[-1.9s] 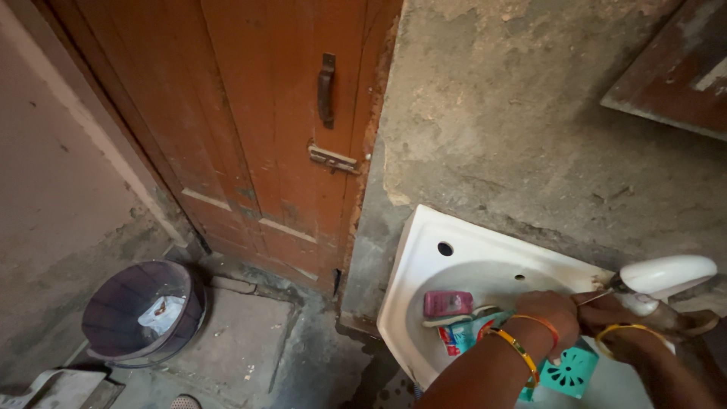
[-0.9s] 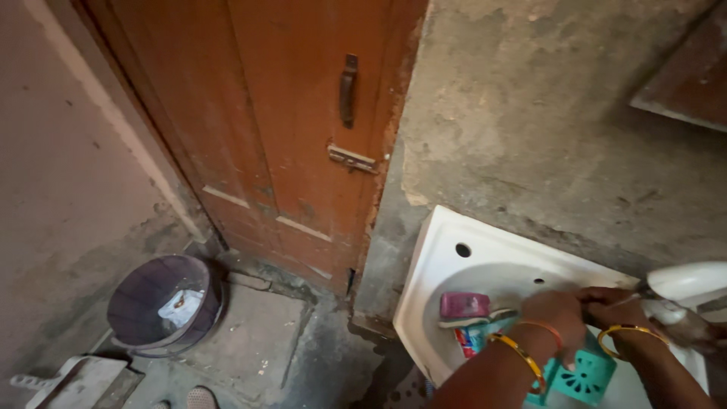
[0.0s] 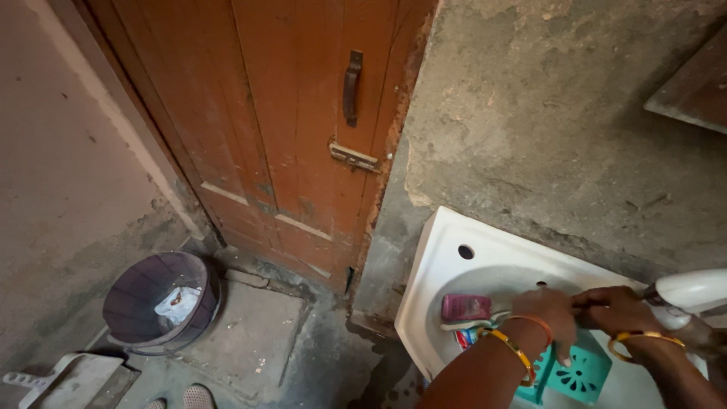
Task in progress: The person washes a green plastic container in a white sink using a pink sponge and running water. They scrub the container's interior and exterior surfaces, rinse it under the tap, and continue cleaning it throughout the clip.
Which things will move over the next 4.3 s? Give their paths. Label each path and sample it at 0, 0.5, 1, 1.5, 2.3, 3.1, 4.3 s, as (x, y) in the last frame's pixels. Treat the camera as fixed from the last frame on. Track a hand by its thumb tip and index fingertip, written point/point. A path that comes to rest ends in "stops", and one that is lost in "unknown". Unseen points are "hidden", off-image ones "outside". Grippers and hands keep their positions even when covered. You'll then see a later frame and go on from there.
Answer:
green plastic soap and toothbrush holder: (570, 373) (573, 370) (571, 375) (555, 372) (567, 375) (558, 366) (514, 336)
left hand: (566, 361)/(551, 326) (570, 362)/(556, 321) (565, 367)/(574, 322) (558, 368)/(555, 334) (560, 368)/(569, 336) (555, 362)/(548, 333) (573, 374)/(546, 341)
right hand: (585, 314)/(572, 306) (577, 308)/(568, 302) (566, 305)/(565, 293) (565, 308)/(572, 303) (571, 326)/(572, 315) (560, 325)/(558, 309) (572, 331)/(562, 324)

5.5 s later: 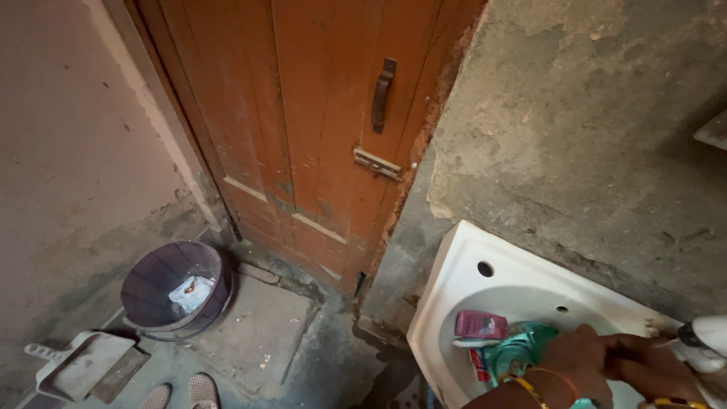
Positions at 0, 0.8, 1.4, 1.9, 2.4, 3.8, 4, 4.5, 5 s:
left hand: (606, 406)/(580, 343) (592, 395)/(574, 354) (592, 391)/(565, 346) (590, 393)/(572, 363) (589, 389)/(580, 334) (585, 398)/(570, 317) (583, 402)/(575, 356) (587, 403)/(568, 330) (584, 398)/(566, 337)
right hand: (606, 362)/(599, 347) (596, 353)/(587, 343) (601, 352)/(593, 343) (585, 346)/(579, 333) (579, 340)/(578, 324) (577, 341)/(577, 325) (585, 350)/(583, 339) (584, 350)/(576, 332) (588, 361)/(582, 351)

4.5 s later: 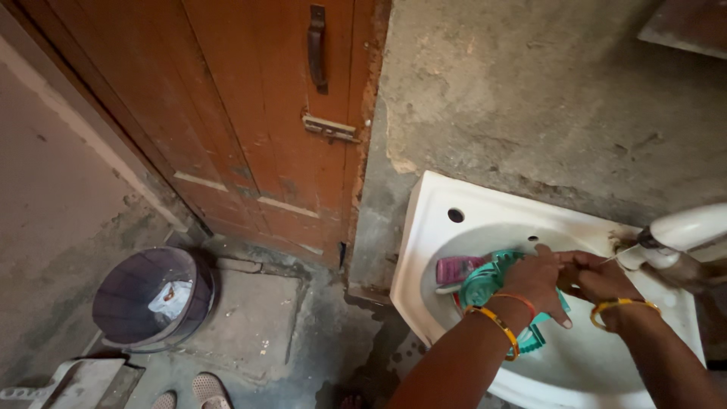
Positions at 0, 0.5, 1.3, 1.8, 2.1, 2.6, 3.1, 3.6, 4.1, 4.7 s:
green plastic soap and toothbrush holder: (505, 290) (503, 286) (503, 286) (494, 283) (500, 290) (561, 323) (559, 328) (567, 339) (557, 332) (551, 335)
left hand: (569, 326)/(544, 262) (566, 322)/(544, 269) (565, 325)/(541, 256) (551, 323)/(548, 291) (553, 319)/(554, 285) (591, 287)/(560, 277) (580, 305)/(550, 285) (597, 342)/(580, 274) (585, 322)/(549, 296) (579, 326)/(544, 302)
right hand: (561, 278)/(552, 262) (566, 287)/(560, 279) (569, 286)/(561, 273) (570, 299)/(564, 287) (558, 277)/(552, 267) (597, 263)/(589, 263) (584, 279)/(579, 268) (596, 285)/(593, 278) (579, 287)/(577, 275) (579, 300)/(576, 282)

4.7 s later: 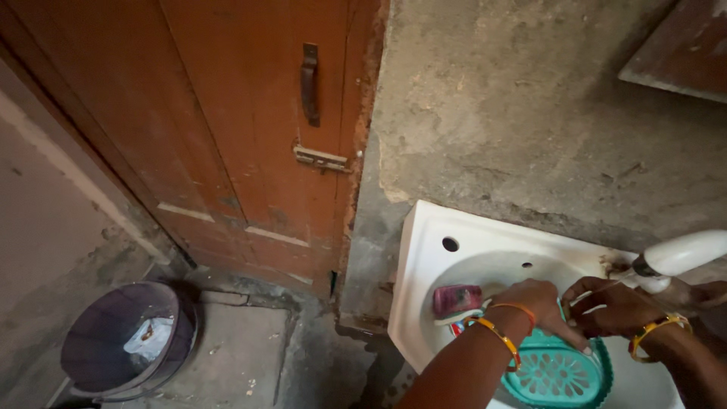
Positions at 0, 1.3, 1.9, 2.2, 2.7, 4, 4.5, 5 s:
green plastic soap and toothbrush holder: (553, 364) (559, 354) (564, 356) (568, 357) (565, 356) (574, 363) stops
left hand: (580, 353)/(542, 329) (584, 343)/(545, 310) (583, 343)/(575, 303) (584, 343)/(555, 301) (584, 344)/(550, 307) (593, 355)/(565, 320) (592, 356)/(564, 320) (586, 346)/(555, 314)
right hand: (577, 326)/(572, 307) (573, 307)/(567, 301) (565, 293)/(565, 286) (566, 294)/(562, 288) (568, 305)/(559, 299) (577, 304)/(574, 300) (582, 312)/(572, 306) (576, 303)/(570, 298)

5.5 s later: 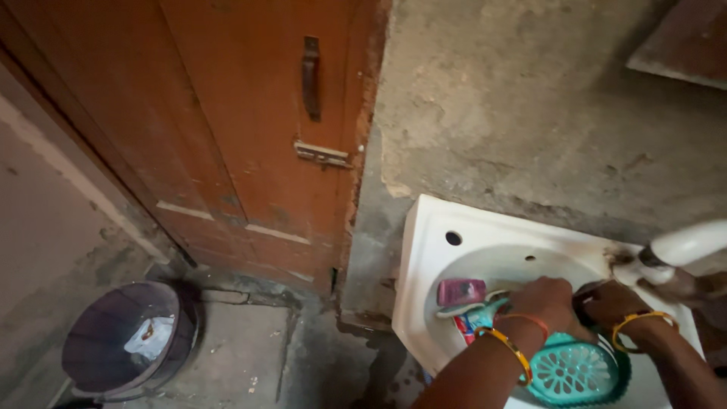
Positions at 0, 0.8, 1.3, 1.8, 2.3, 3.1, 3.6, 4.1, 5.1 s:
right hand: (585, 310)/(574, 305) (580, 297)/(584, 297) (565, 289)/(565, 285) (573, 295)/(570, 293) (567, 297)/(569, 291) (575, 297)/(569, 289) (580, 297)/(570, 293) (563, 292)/(566, 290) (580, 298)/(580, 298)

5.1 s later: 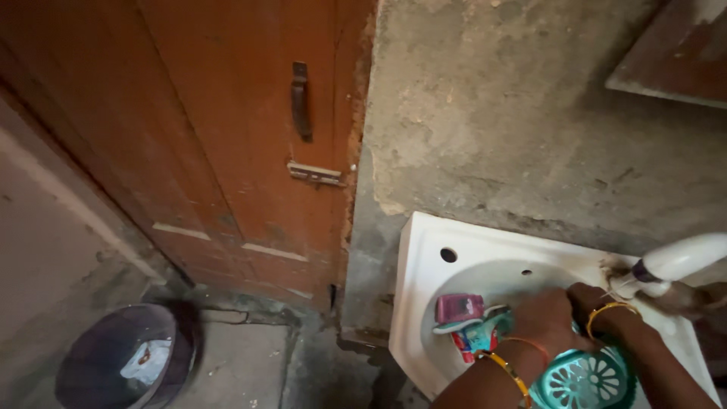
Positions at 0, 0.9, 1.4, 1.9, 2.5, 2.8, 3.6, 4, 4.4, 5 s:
green plastic soap and toothbrush holder: (579, 373) (579, 364) (579, 349) (570, 338) (582, 343) (581, 347) (582, 350) (581, 350) (585, 343) (579, 350)
left hand: (600, 354)/(567, 315) (563, 321)/(553, 308) (559, 377)/(556, 293) (552, 347)/(555, 283) (572, 352)/(564, 299) (578, 347)/(562, 296) (570, 345)/(565, 301) (577, 352)/(567, 299) (578, 351)/(559, 301) (574, 352)/(559, 301)
right hand: (581, 313)/(580, 312) (572, 311)/(563, 299) (578, 306)/(569, 297) (574, 297)/(587, 299) (591, 317)/(585, 296) (589, 322)/(584, 307) (581, 326)/(584, 307) (582, 305)/(585, 295) (591, 309)/(600, 297) (586, 322)/(589, 306)

